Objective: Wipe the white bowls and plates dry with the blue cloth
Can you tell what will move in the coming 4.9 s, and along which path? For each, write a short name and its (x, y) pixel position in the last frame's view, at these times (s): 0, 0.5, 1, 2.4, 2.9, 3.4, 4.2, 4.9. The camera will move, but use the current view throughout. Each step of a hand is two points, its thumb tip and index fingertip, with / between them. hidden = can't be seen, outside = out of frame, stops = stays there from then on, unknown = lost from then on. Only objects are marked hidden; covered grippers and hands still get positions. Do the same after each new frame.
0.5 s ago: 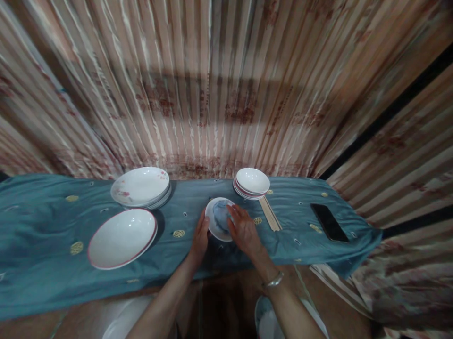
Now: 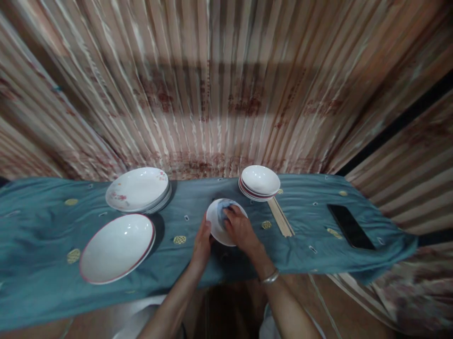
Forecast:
small white bowl with red flower pattern: (226, 221) (229, 222) (232, 224) (230, 223) (230, 223) (231, 223) stops
light blue cloth: (225, 212) (212, 215) (224, 238) (219, 224) (230, 223) (223, 218) (233, 204) (238, 229)
left hand: (210, 218)/(211, 211) (210, 220)/(212, 212) (213, 220)/(216, 210) (211, 220)/(214, 211) (211, 219)/(217, 210) (212, 220)/(215, 211) (218, 223)/(218, 211) (218, 220)/(218, 210)
right hand: (226, 219)/(220, 210) (216, 225)/(207, 218) (230, 245)/(222, 245) (221, 232)/(213, 230) (236, 232)/(230, 234) (224, 226)/(217, 217) (237, 218)/(232, 203) (242, 239)/(237, 236)

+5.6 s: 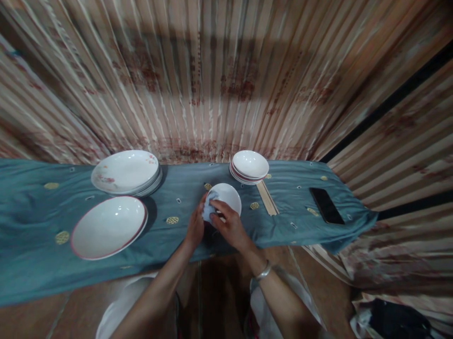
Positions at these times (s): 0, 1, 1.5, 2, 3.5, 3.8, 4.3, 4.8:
small white bowl with red flower pattern: (223, 206) (224, 206) (224, 206) (223, 206) (226, 206) (225, 205) (216, 205) (214, 204)
light blue cloth: (210, 207) (221, 208) (216, 200) (224, 202) (224, 211) (217, 217) (242, 202) (244, 200)
left hand: (203, 202)/(209, 194) (215, 208)/(211, 193) (215, 208)/(210, 194) (215, 207)/(209, 194) (216, 207)/(210, 195) (215, 206)/(208, 195) (206, 207)/(202, 200) (206, 214)/(194, 198)
right hand: (211, 215)/(206, 203) (226, 215)/(218, 212) (217, 214)/(207, 204) (226, 210)/(221, 206) (225, 218)/(221, 218) (221, 221)/(217, 223) (248, 200)/(240, 199) (250, 199)/(246, 197)

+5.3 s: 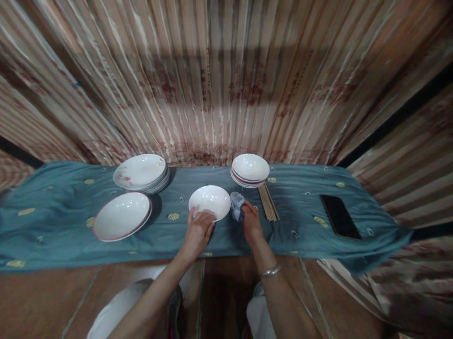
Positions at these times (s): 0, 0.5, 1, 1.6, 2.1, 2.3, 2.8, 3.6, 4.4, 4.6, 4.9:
light blue cloth: (237, 204) (231, 199) (211, 192) (224, 195) (221, 200) (222, 201) (216, 200) (222, 204) (216, 206) (212, 204) (212, 202)
left hand: (213, 222)/(220, 220) (208, 206)/(208, 207) (202, 203)/(205, 205) (195, 200)/(200, 200) (191, 202)/(200, 196) (192, 201)/(199, 196) (193, 201)/(201, 195) (195, 200)/(200, 197) (197, 201)/(202, 197) (198, 203)/(202, 200) (203, 205)/(204, 205)
right hand: (240, 205)/(236, 199) (237, 206)/(230, 192) (211, 209)/(207, 192) (228, 199)/(224, 190) (219, 209)/(226, 195) (212, 217)/(224, 199) (209, 221)/(214, 199) (218, 214)/(216, 205) (216, 221)/(212, 203) (207, 226)/(200, 208) (205, 216)/(203, 199)

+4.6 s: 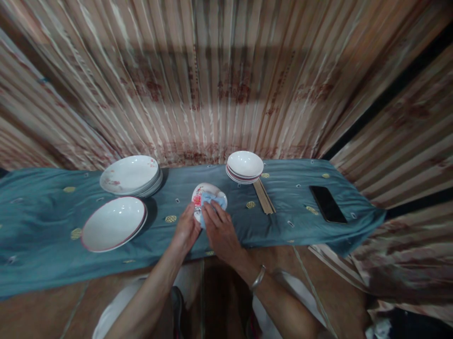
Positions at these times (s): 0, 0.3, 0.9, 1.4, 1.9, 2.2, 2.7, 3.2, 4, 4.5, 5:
light blue cloth: (212, 202) (212, 200) (224, 202) (231, 208) (219, 211) (217, 210) (208, 208) (207, 206) (217, 200) (230, 203) (224, 206)
left hand: (197, 202)/(201, 200) (203, 203)/(204, 204) (206, 205)/(209, 204) (202, 203)/(204, 203) (191, 202)/(198, 194) (189, 202)/(196, 194) (191, 202)/(199, 195) (192, 200)/(205, 200) (206, 205)/(210, 208) (204, 204)/(208, 207) (193, 203)/(201, 199)
right hand: (208, 224)/(200, 208) (206, 215)/(202, 198) (225, 195)/(219, 184) (232, 196)/(225, 190) (220, 213)/(226, 199) (212, 224)/(222, 204) (207, 229)/(197, 215) (202, 225)/(192, 213) (216, 197)/(213, 184) (231, 190)/(224, 188) (229, 203)/(222, 201)

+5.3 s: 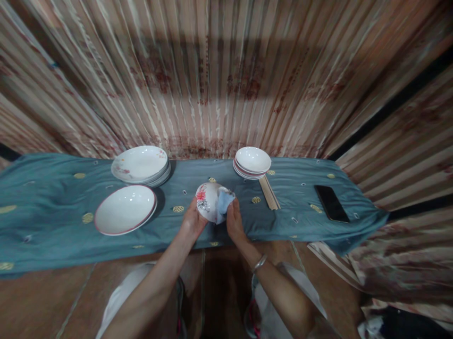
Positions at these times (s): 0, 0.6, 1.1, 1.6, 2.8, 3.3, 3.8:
small white bowl with red flower pattern: (212, 202) (211, 199) (215, 196) (216, 198) (216, 196) (218, 197) (221, 197)
light blue cloth: (224, 202) (219, 210) (213, 200) (214, 203) (218, 213) (211, 213) (217, 190)
right hand: (230, 203)/(230, 194) (219, 222)/(225, 202) (216, 219)/(205, 203) (219, 200)/(216, 185) (221, 223)/(233, 204) (212, 232)/(207, 215) (210, 210)/(205, 193)

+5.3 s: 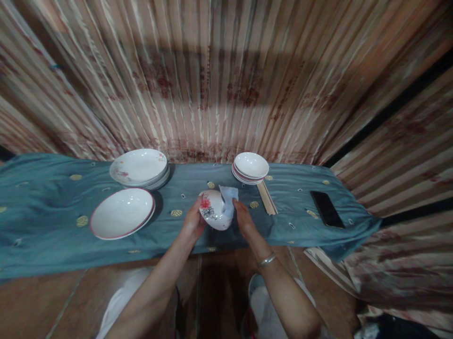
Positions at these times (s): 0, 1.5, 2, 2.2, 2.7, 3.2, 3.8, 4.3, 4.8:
small white bowl with red flower pattern: (216, 209) (215, 201) (221, 202) (222, 202) (222, 204) (213, 205) (214, 210) stops
light blue cloth: (229, 198) (207, 208) (216, 195) (219, 197) (235, 193) (230, 197) (223, 200) (227, 205) (225, 199)
right hand: (234, 198)/(226, 199) (211, 224)/(202, 210) (214, 210)/(209, 194) (224, 197)/(222, 184) (239, 192)/(233, 192) unknown

